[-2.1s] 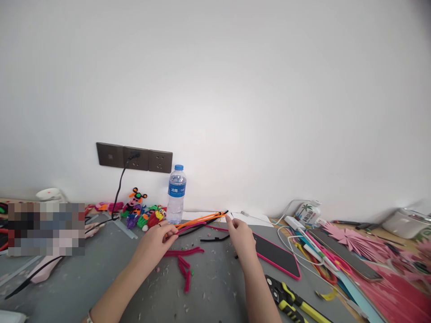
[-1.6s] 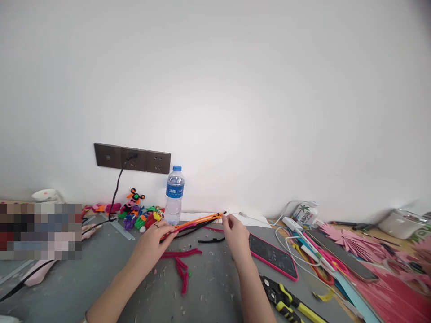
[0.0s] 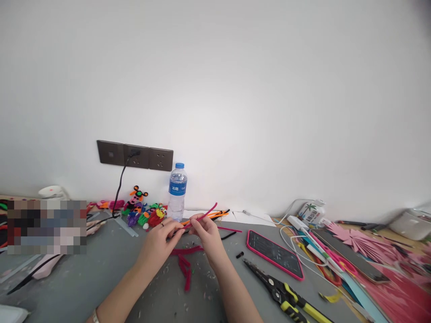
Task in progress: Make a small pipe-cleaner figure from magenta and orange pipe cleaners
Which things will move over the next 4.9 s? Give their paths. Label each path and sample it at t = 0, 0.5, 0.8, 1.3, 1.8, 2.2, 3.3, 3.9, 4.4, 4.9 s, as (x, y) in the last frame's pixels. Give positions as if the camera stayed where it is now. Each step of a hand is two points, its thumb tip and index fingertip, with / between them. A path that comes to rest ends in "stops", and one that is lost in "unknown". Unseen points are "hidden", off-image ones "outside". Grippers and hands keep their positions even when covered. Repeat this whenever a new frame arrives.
magenta pipe cleaner: (198, 219) (199, 219) (208, 216) (210, 222) (202, 224) stops
short folded magenta pipe cleaner: (185, 261) (185, 261) (185, 262) (176, 234) (179, 225) (181, 224) (180, 225) (182, 225) (181, 225) (184, 242)
left hand: (182, 228)/(182, 233) (183, 230)/(184, 233) (183, 259)/(184, 260) (184, 235)/(185, 239) (181, 223)/(181, 226) (181, 224)/(181, 225) (180, 226)/(181, 224) (181, 227)/(183, 227) (180, 229)/(181, 226) (188, 233)/(187, 240)
right hand: (192, 218)/(192, 221) (193, 218)/(192, 221) (204, 213)/(203, 216) (200, 215)/(204, 224) (193, 220)/(194, 225) (191, 220)/(194, 226) (192, 220)/(191, 223) (191, 220)/(191, 223) (188, 223)/(189, 221) (191, 231)/(190, 233)

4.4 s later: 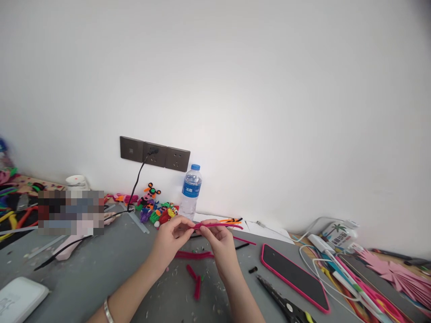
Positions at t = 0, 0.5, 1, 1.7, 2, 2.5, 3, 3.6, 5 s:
magenta pipe cleaner: (217, 225) (216, 228) (208, 232) (206, 232) (208, 231) (211, 229) (214, 233) (200, 233) (209, 225)
short folded magenta pipe cleaner: (194, 227) (197, 246) (197, 261) (196, 264) (197, 261) (199, 261) (196, 241) (188, 225) (195, 244)
left hand: (192, 230)/(194, 228) (202, 237)/(200, 244) (204, 249)/(202, 252) (202, 253)/(203, 257) (203, 250)/(201, 256) (204, 249)/(196, 252) (197, 229)/(192, 236) (187, 218)/(187, 220) (201, 234)/(198, 235)
right hand: (202, 226)/(202, 224) (205, 235)/(203, 237) (201, 244)/(200, 243) (201, 242)/(199, 242) (201, 241)/(201, 240) (206, 235)/(204, 238) (206, 230)/(204, 235) (196, 233)/(189, 223) (210, 226)/(203, 227)

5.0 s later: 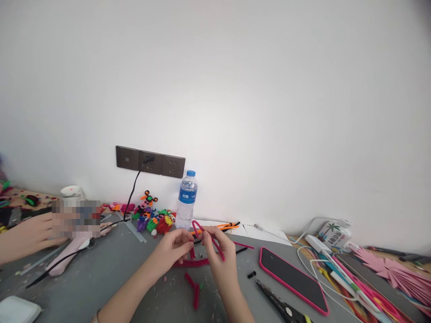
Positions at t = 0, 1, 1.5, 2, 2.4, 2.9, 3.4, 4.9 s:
magenta pipe cleaner: (206, 232) (208, 241) (208, 245) (209, 242) (209, 241) (211, 234) (204, 230) (203, 241)
short folded magenta pipe cleaner: (192, 252) (196, 279) stops
left hand: (197, 241)/(195, 243) (193, 234)/(191, 233) (189, 232)/(189, 231) (189, 230)/(190, 233) (190, 226)/(191, 234) (191, 230)/(193, 233) (199, 242)/(194, 251) (201, 254)/(191, 258)
right hand: (206, 233)/(200, 234) (201, 236)/(200, 246) (199, 238)/(197, 249) (202, 236)/(199, 248) (194, 242)/(197, 238) (201, 235)/(199, 237) (203, 233)/(201, 240) (200, 241)/(199, 247)

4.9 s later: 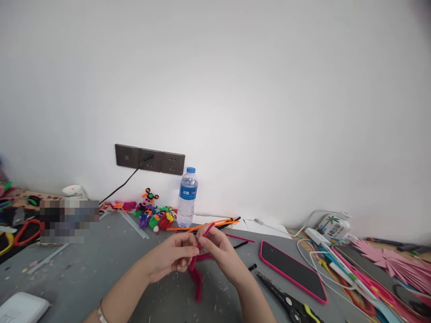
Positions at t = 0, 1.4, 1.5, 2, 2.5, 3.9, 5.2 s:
magenta pipe cleaner: (203, 236) (198, 233) (198, 233) (199, 230) (200, 229) (199, 235) (196, 242)
left hand: (202, 248)/(192, 253) (192, 234)/(193, 236) (192, 232)/(191, 235) (193, 233)/(191, 240) (197, 232)/(191, 242) (199, 238)/(192, 244) (198, 240)/(196, 249)
right hand: (200, 236)/(200, 242) (197, 233)/(196, 237) (197, 231)/(196, 236) (203, 227)/(198, 233) (202, 227)/(201, 231) (202, 228)/(204, 232) (197, 238)/(196, 242)

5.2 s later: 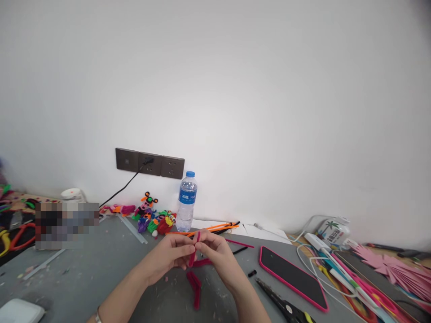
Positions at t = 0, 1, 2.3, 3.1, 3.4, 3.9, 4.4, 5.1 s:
magenta pipe cleaner: (195, 247) (195, 251) (190, 237) (192, 236) (192, 235) (193, 235) (194, 236) (194, 240)
left hand: (198, 245)/(195, 254) (200, 251)/(195, 260) (190, 229)/(188, 233) (193, 235)/(194, 237) (193, 234)/(191, 236) (192, 233)/(190, 238) (192, 236)/(192, 240) (193, 239)/(194, 243)
right hand: (197, 243)/(196, 247) (196, 243)/(192, 244) (193, 237)/(193, 242) (194, 240)/(191, 243) (193, 236)/(192, 239) (193, 237)/(192, 239) (198, 238)/(197, 243) (197, 244)/(197, 247)

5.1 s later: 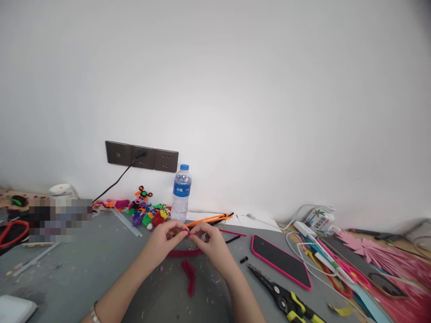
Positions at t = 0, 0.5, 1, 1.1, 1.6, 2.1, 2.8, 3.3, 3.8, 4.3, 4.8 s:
magenta pipe cleaner: (189, 231) (200, 225) (194, 230) (192, 232) (191, 233) (192, 234) (191, 235) (188, 235) (198, 278) stops
short folded magenta pipe cleaner: (191, 267) (190, 267) (185, 230) (185, 232) (188, 233) (189, 234) (189, 235) (186, 236) (193, 258) (188, 238) (188, 234)
magenta pipe cleaner: (185, 253) (185, 253) (185, 253) (185, 253) (185, 253) (185, 253) (185, 253) (185, 253) (190, 230) (205, 208) (220, 205)
left hand: (187, 231)/(188, 235) (189, 266)/(193, 272) (187, 225)/(185, 231) (188, 227)/(185, 232) (190, 230)/(187, 231) (190, 232)/(190, 234) (194, 236)/(193, 241) (192, 238)/(189, 240) (195, 257)/(195, 268) (191, 241)/(191, 242) (193, 235)/(194, 238)
right hand: (191, 235)/(191, 238) (199, 226)/(200, 230) (193, 232)/(196, 237) (191, 234)/(193, 239) (189, 235)/(192, 241) (189, 238)/(192, 242) (187, 240)/(194, 244) (192, 255)/(188, 253) (199, 240)/(193, 240) (210, 214)/(207, 219) (221, 212)/(217, 221)

